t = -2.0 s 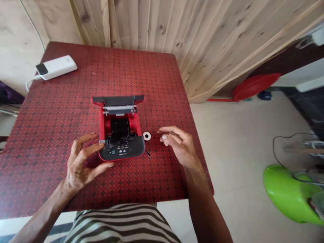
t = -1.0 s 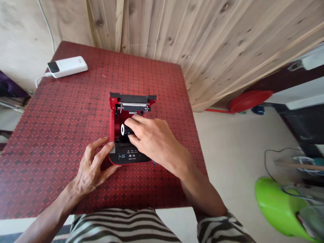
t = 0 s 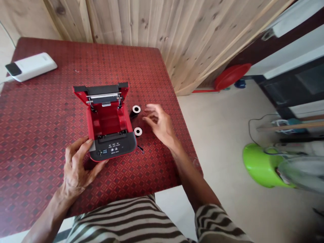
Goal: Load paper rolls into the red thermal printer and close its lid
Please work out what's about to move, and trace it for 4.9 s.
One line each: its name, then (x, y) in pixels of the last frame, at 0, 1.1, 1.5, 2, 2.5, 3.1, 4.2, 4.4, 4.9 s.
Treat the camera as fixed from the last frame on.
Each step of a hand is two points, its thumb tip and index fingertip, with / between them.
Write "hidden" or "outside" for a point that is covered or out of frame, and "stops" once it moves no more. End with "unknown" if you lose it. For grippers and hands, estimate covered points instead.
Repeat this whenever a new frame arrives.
black paper roll with white ends: (138, 132) (107, 126) (109, 128) (107, 127) (109, 124) hidden hidden hidden (111, 126)
left hand: (104, 156)/(89, 141) (103, 158)/(89, 141) (102, 159)/(89, 142) (98, 163)/(81, 135) (107, 123)/(90, 77) (122, 165)/(110, 131) (101, 162)/(93, 146) (100, 159)/(90, 143) (99, 157)/(91, 144)
right hand: (143, 120)/(144, 111) (111, 125)/(108, 129) (110, 123)/(110, 128) (109, 144)/(107, 139) (115, 135)/(110, 137) (121, 142)/(115, 143) (142, 130)/(146, 137) stops

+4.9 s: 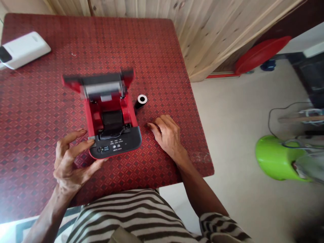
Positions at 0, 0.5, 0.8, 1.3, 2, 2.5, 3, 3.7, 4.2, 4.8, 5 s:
red and black thermal printer: (110, 122) (108, 122) (111, 122) (106, 121) (109, 120) (111, 123) (109, 124) (106, 124) (104, 125) (112, 123) (113, 126)
black paper roll with white ends: (141, 101) (141, 101) (141, 101) (141, 101) (141, 101) (161, 101) (109, 120) (104, 120) (110, 119) hidden hidden
black paper roll with white ends: (112, 120) (107, 119) (108, 118) (154, 126) (144, 132) stops
left hand: (101, 153)/(90, 141) (108, 154)/(92, 142) (105, 152)/(89, 139) (114, 155)/(88, 131) (111, 151)/(91, 124) (114, 153)/(91, 124) (114, 154)/(89, 125) (99, 162)/(74, 123) (97, 120)/(83, 65) (122, 165)/(110, 129) (122, 163)/(111, 129)
right hand: (149, 123)/(153, 132) (109, 120)/(107, 121) (108, 116)/(107, 118) (147, 137)/(148, 124) (149, 116)/(148, 103) (150, 117)/(149, 99) (116, 120)/(112, 125) (114, 135)/(98, 136) (113, 137)/(106, 141) (124, 146)/(116, 142) (139, 133)/(132, 127)

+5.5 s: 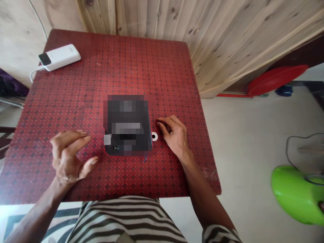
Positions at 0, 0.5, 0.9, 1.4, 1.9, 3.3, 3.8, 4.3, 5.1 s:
black paper roll with white ends: hidden hidden hidden (126, 123) (122, 120) (152, 113) stops
black paper roll with white ends: (154, 137) (154, 137) (154, 137) (154, 137) hidden (153, 136) (139, 125) (124, 122) (125, 122)
left hand: (98, 154)/(86, 138) (109, 159)/(106, 138) (114, 157)/(107, 137) (115, 158)/(107, 137) (117, 153)/(108, 134) (118, 151)/(109, 133) (117, 153)/(109, 133) (116, 153)/(108, 134) (98, 151)/(88, 107)
right hand: (158, 123)/(155, 122) (159, 122)/(155, 121) (159, 122)/(155, 121) (161, 123)/(157, 121) (123, 117)/(120, 120) (155, 140)/(153, 131) (143, 132)/(132, 116) (127, 119)/(124, 123) (126, 135)/(120, 134)

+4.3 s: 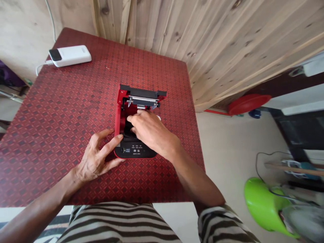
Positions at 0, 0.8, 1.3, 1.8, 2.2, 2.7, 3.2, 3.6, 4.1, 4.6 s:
black paper roll with white ends: (130, 126) (134, 126) (136, 132) hidden hidden hidden hidden (134, 127) (132, 125) (146, 124)
left hand: (121, 156)/(119, 136) (115, 152)/(109, 109) (136, 145)/(136, 107) (133, 160)/(137, 131) (128, 157)/(128, 132) (118, 157)/(118, 143) (120, 155)/(116, 141) (120, 155)/(115, 141) (121, 157)/(119, 140) (121, 155)/(120, 138)
right hand: (135, 124)/(130, 127) (137, 138)/(131, 137) (141, 142)/(135, 142) (144, 146)/(140, 139) (169, 128)/(165, 127) (168, 127)/(166, 126) (168, 127)/(166, 126) (169, 127)/(167, 126) (135, 124)/(130, 124) (145, 129)/(140, 122)

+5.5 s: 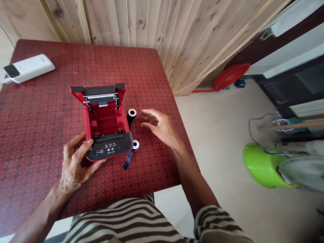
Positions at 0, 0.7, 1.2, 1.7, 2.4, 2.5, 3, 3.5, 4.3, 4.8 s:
black paper roll with white ends: (132, 115) (106, 126) (107, 127) (103, 126) hidden hidden hidden hidden (107, 126) (105, 126)
left hand: (103, 155)/(91, 140) (102, 157)/(90, 142) (102, 158)/(91, 142) (95, 165)/(79, 135) (112, 167)/(103, 132) (113, 162)/(104, 132) (107, 160)/(98, 136) (102, 160)/(90, 147) (99, 159)/(90, 145) (103, 160)/(88, 143)
right hand: (141, 125)/(139, 113) (113, 129)/(106, 127) (109, 121)/(108, 127) (107, 138)/(100, 139) (114, 142)/(109, 142) (114, 141)/(109, 142) (138, 121)/(134, 119) (139, 121)/(136, 123) (139, 122)/(137, 123) (105, 123)/(101, 124)

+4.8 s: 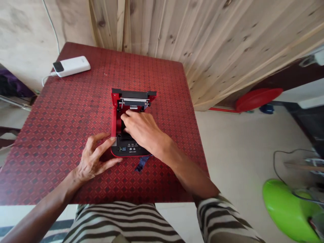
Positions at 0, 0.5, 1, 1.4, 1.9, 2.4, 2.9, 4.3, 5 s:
black paper roll with white ends: (127, 126) (139, 124) (157, 123) stops
black paper roll with white ends: (154, 150) (154, 150) (154, 150) (154, 150) (171, 147) (127, 124) (128, 128) (130, 127) hidden
left hand: (119, 156)/(113, 138) (121, 156)/(114, 135) (122, 155)/(115, 132) (122, 154)/(116, 132) (121, 153)/(115, 132) (121, 155)/(114, 133) (119, 154)/(114, 133) (127, 117)/(124, 84) (128, 161)/(129, 130)
right hand: (127, 123)/(123, 123) (138, 127)/(133, 121) (153, 126)/(155, 121) (162, 142)/(162, 135) (162, 152)/(163, 140) (131, 123)/(126, 127) (130, 126)/(124, 128) (134, 130)/(127, 131) (135, 151)/(129, 145)

